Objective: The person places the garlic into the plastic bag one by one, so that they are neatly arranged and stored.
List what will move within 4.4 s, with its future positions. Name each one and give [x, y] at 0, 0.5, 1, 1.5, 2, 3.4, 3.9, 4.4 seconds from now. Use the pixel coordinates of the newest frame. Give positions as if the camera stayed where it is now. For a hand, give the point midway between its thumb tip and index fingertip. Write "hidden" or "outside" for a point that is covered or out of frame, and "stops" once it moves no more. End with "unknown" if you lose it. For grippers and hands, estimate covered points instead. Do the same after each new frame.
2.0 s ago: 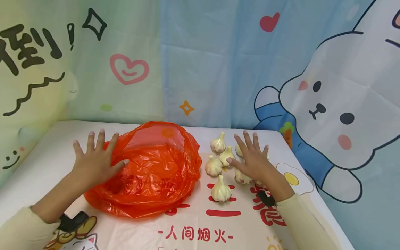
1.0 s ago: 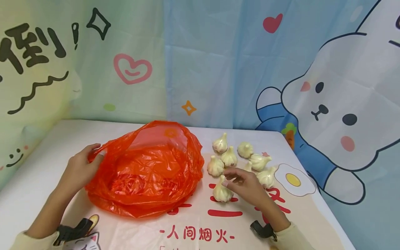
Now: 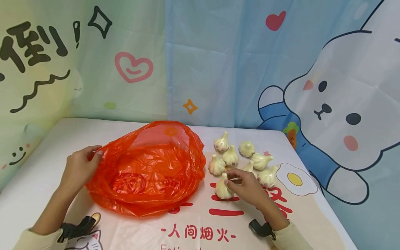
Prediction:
white garlic bulb: [224, 188] [221, 176] [214, 161] [195, 147] [183, 141] [157, 144] [154, 144] [149, 146]
right hand: [228, 177] [230, 165] [225, 149] [208, 138] [194, 131] [167, 135] [164, 135] [159, 136]

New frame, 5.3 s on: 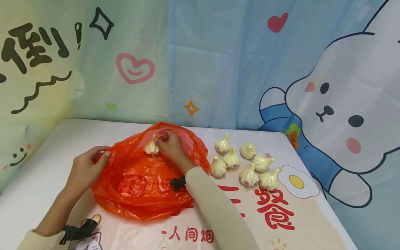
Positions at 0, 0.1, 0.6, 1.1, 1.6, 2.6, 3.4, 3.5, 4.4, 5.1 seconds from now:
white garlic bulb: [218, 167] [218, 167] [218, 167] [218, 167] [218, 167] [218, 167] [216, 168] [216, 168] [218, 162] [215, 152]
right hand: [163, 135] [164, 134] [165, 141] [174, 144] [186, 150] [221, 150] [218, 156] [219, 156] [223, 150] [224, 140]

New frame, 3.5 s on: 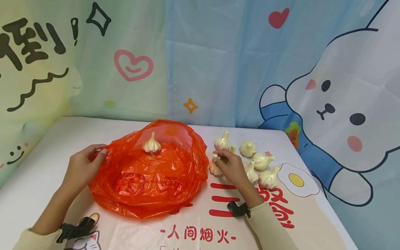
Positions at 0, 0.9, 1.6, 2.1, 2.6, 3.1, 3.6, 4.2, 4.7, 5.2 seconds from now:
white garlic bulb: [215, 167] [217, 160] [214, 151] [205, 146] [195, 145] [180, 144] [167, 146] stops
right hand: [218, 155] [222, 148] [223, 138] [216, 134] [204, 132] [191, 131] [175, 134] stops

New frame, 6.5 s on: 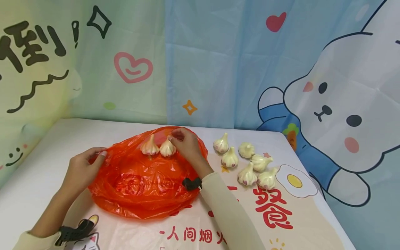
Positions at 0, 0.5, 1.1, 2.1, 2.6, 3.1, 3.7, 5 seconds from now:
right hand: [176, 135] [175, 141] [185, 151] [204, 160] [222, 164] [247, 162] [276, 164] [277, 166]

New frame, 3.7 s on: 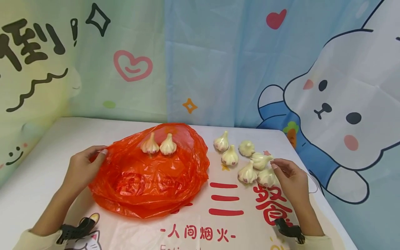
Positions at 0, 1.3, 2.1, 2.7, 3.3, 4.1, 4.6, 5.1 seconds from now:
white garlic bulb: [267, 178] [267, 178] [268, 175] [260, 168] [245, 165] [223, 163] [215, 160] [208, 158]
right hand: [276, 162] [277, 164] [280, 160] [270, 154] [255, 151] [232, 148] [223, 146] [216, 144]

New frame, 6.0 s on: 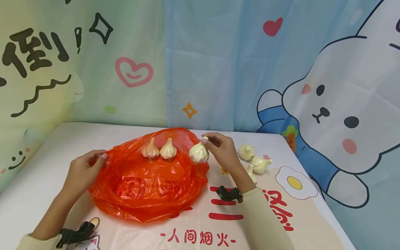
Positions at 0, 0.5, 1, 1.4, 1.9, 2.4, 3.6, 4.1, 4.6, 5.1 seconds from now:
white garlic bulb: [199, 153] [187, 152] [175, 154] [168, 155] [157, 159] [146, 162] [135, 166] stops
right hand: [207, 138] [195, 138] [182, 140] [174, 142] [163, 147] [153, 149] [141, 154] [141, 154] [142, 153] [145, 150]

